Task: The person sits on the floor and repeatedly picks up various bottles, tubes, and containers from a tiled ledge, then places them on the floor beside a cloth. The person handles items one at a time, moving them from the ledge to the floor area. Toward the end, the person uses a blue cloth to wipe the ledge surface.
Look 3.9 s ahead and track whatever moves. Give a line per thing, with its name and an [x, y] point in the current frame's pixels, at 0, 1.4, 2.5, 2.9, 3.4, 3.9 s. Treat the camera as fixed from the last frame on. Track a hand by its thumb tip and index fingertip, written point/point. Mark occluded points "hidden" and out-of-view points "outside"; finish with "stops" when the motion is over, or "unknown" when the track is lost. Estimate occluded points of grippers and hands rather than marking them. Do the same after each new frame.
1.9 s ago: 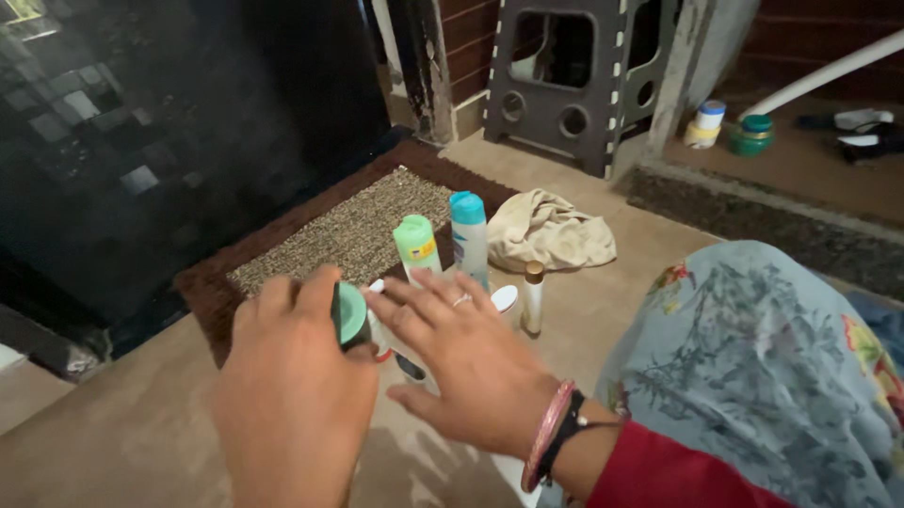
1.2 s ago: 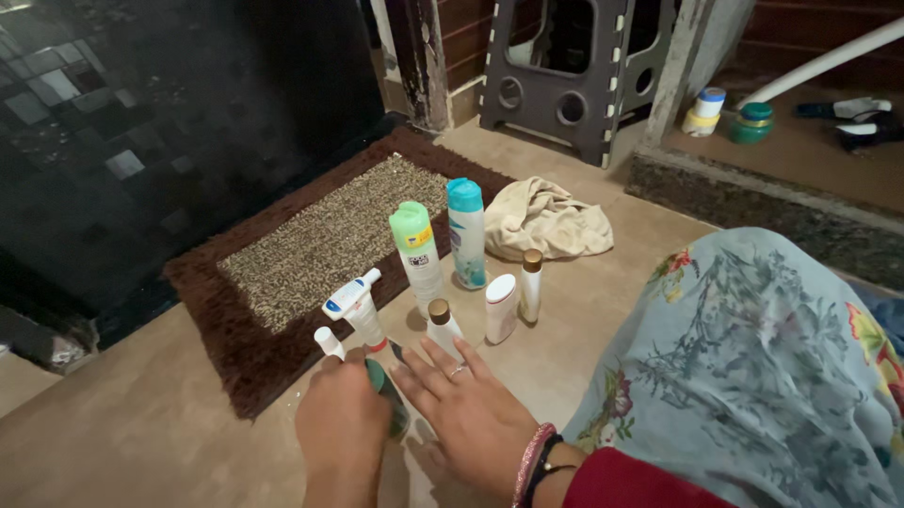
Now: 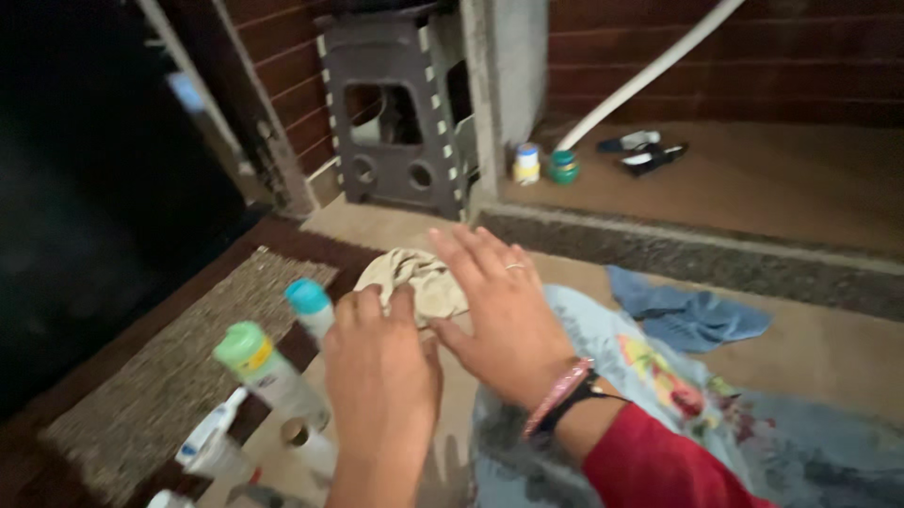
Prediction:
white lotion bottle with black pump: hidden outside outside [704, 37] [470, 113] [270, 283]
left hand: [432, 339]/[407, 290] outside [889, 97]/[880, 61] [722, 76]/[690, 24] [503, 147]/[464, 109] [305, 284]/[276, 261]
right hand: [436, 322]/[439, 233] outside [892, 50]/outside [681, 39]/outside [481, 121]/[445, 30] [304, 297]/[265, 210]

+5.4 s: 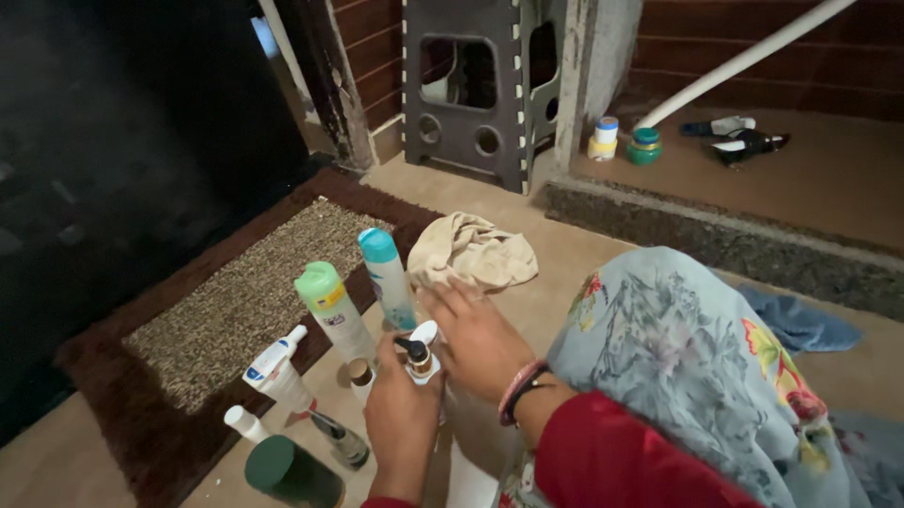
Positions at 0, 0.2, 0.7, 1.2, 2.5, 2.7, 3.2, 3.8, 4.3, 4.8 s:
left hand: [438, 362]/[396, 336] [440, 366]/[393, 330] [524, 222]/[492, 189] [610, 161]/[602, 141] [641, 139]/[639, 123] [620, 160]/[617, 154] [508, 274]/[504, 265] [515, 304]/[498, 291] [505, 313]/[497, 293] [531, 260]/[524, 240]
right hand: [439, 348]/[424, 291] [446, 349]/[426, 295] [521, 226]/[513, 150] [641, 158]/[642, 100] [661, 171]/[664, 128] [633, 191]/[626, 154] [535, 277]/[530, 229] [522, 300]/[514, 270] [525, 301]/[517, 269] [562, 259]/[564, 210]

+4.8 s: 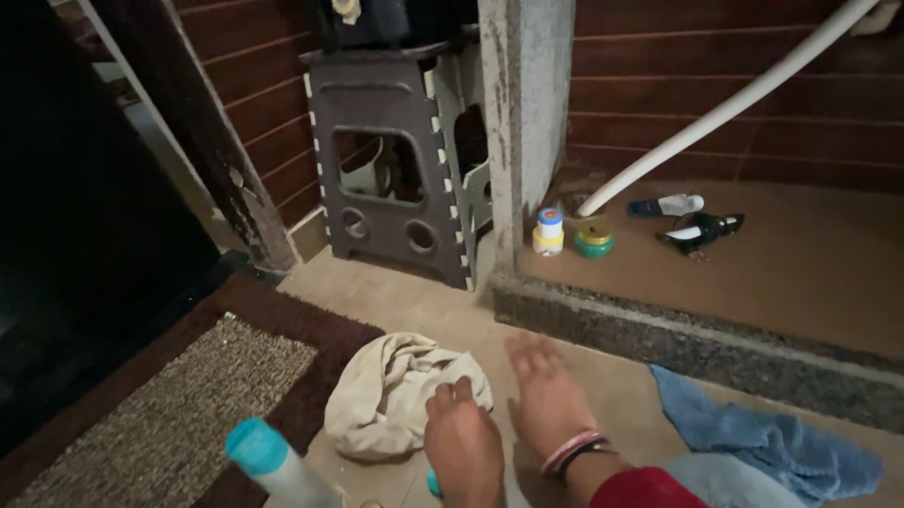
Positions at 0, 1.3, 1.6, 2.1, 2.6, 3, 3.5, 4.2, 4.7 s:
green jar with gold lid: [593, 240] hidden hidden hidden [522, 247] [317, 326] outside outside outside
left hand: [477, 412]/[467, 384] [616, 234]/[609, 211] [626, 238]/[617, 231] [626, 242]/[623, 235] [543, 248]/[522, 207] [332, 371]/[317, 300] outside/[65, 491] outside outside
right hand: [516, 404]/[512, 339] [639, 292]/[645, 242] [637, 288]/[650, 245] [644, 287]/[650, 231] [546, 278]/[551, 217] [358, 403]/[352, 291] outside/[133, 493] outside outside

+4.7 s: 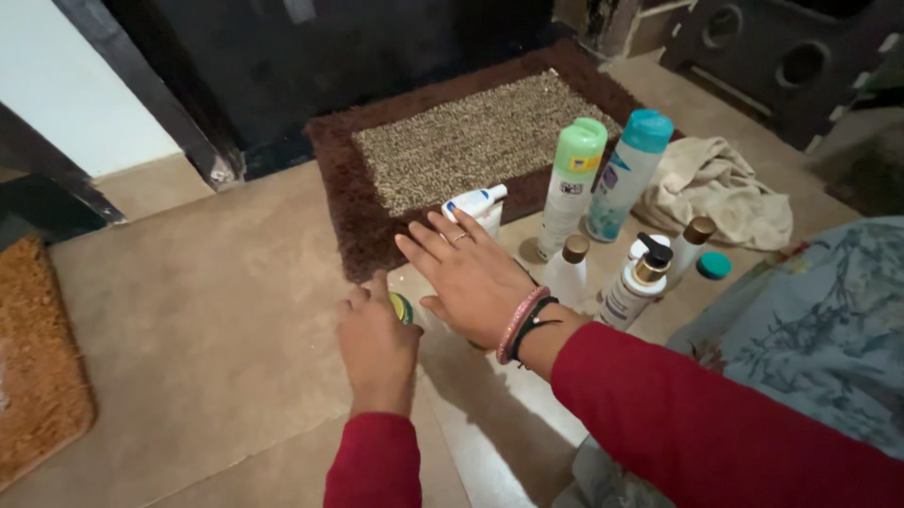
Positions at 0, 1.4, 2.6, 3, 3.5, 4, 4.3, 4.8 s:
green jar with gold lid: [400, 309] [434, 315] hidden hidden hidden hidden hidden hidden
small white jar with blue lid: outside outside hidden hidden hidden hidden hidden [462, 252]
left hand: [413, 331]/[380, 271] [589, 177]/[588, 141] outside outside outside [685, 101]/[682, 86] [552, 135]/[552, 129] [454, 241]/[456, 211]
right hand: [426, 304]/[404, 235] [593, 188]/[617, 103] outside outside outside [723, 148]/[749, 61] [613, 203]/[628, 122] [500, 274]/[502, 196]

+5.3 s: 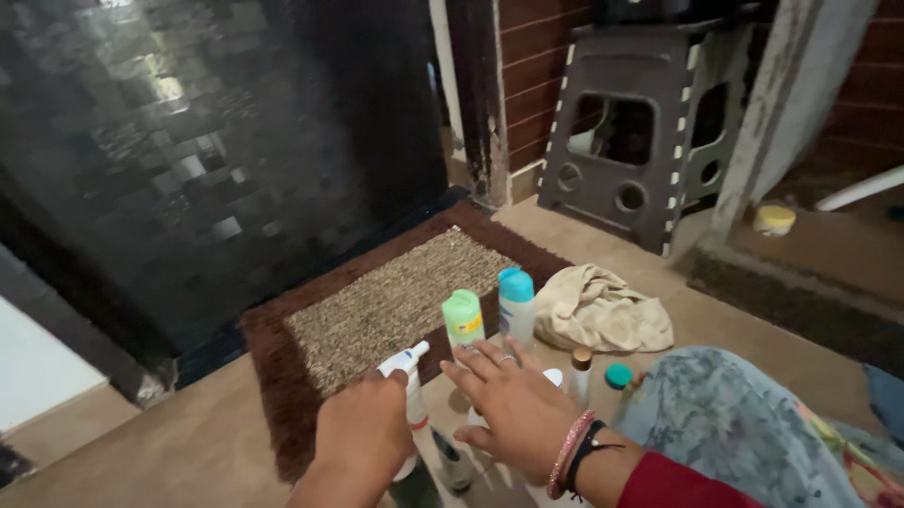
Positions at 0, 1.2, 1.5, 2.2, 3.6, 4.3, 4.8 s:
small white jar with blue lid: [405, 463] hidden hidden hidden hidden [372, 461] [372, 461]
small jar with yellow lid: [773, 220] [773, 220] hidden hidden [681, 210] [334, 432] [323, 505]
left hand: [404, 438]/[398, 395] [816, 223]/[809, 227] [801, 204]/[795, 188] [779, 240]/[756, 214] [685, 225]/[668, 190] [328, 462]/[314, 412] outside/[307, 499]
right hand: [460, 438]/[448, 362] [822, 263]/[838, 214] [826, 251]/[852, 206] [780, 257]/[803, 217] [711, 254]/[691, 187] [411, 475]/[356, 406] outside/[334, 478]

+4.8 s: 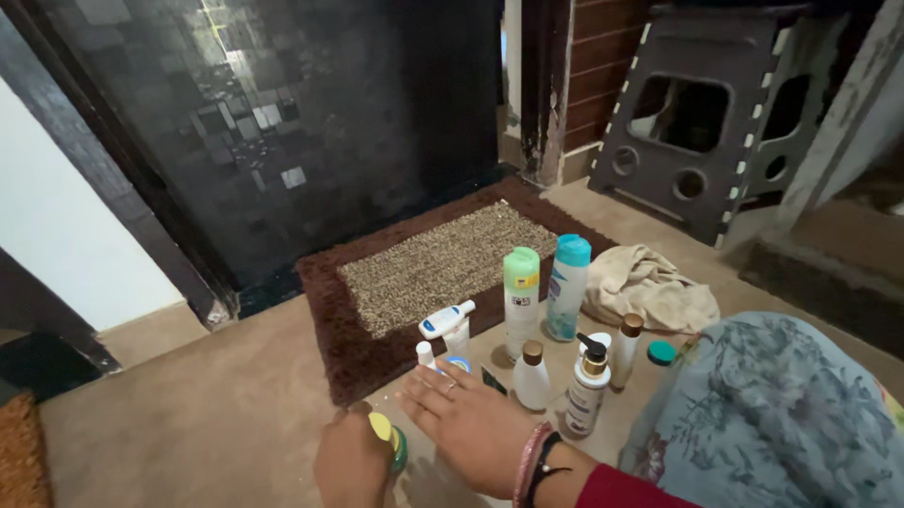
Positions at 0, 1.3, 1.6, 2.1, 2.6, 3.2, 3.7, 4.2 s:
left hand: [376, 433]/[369, 417] outside outside outside outside outside outside outside
right hand: [442, 441]/[405, 394] outside outside outside outside outside outside outside

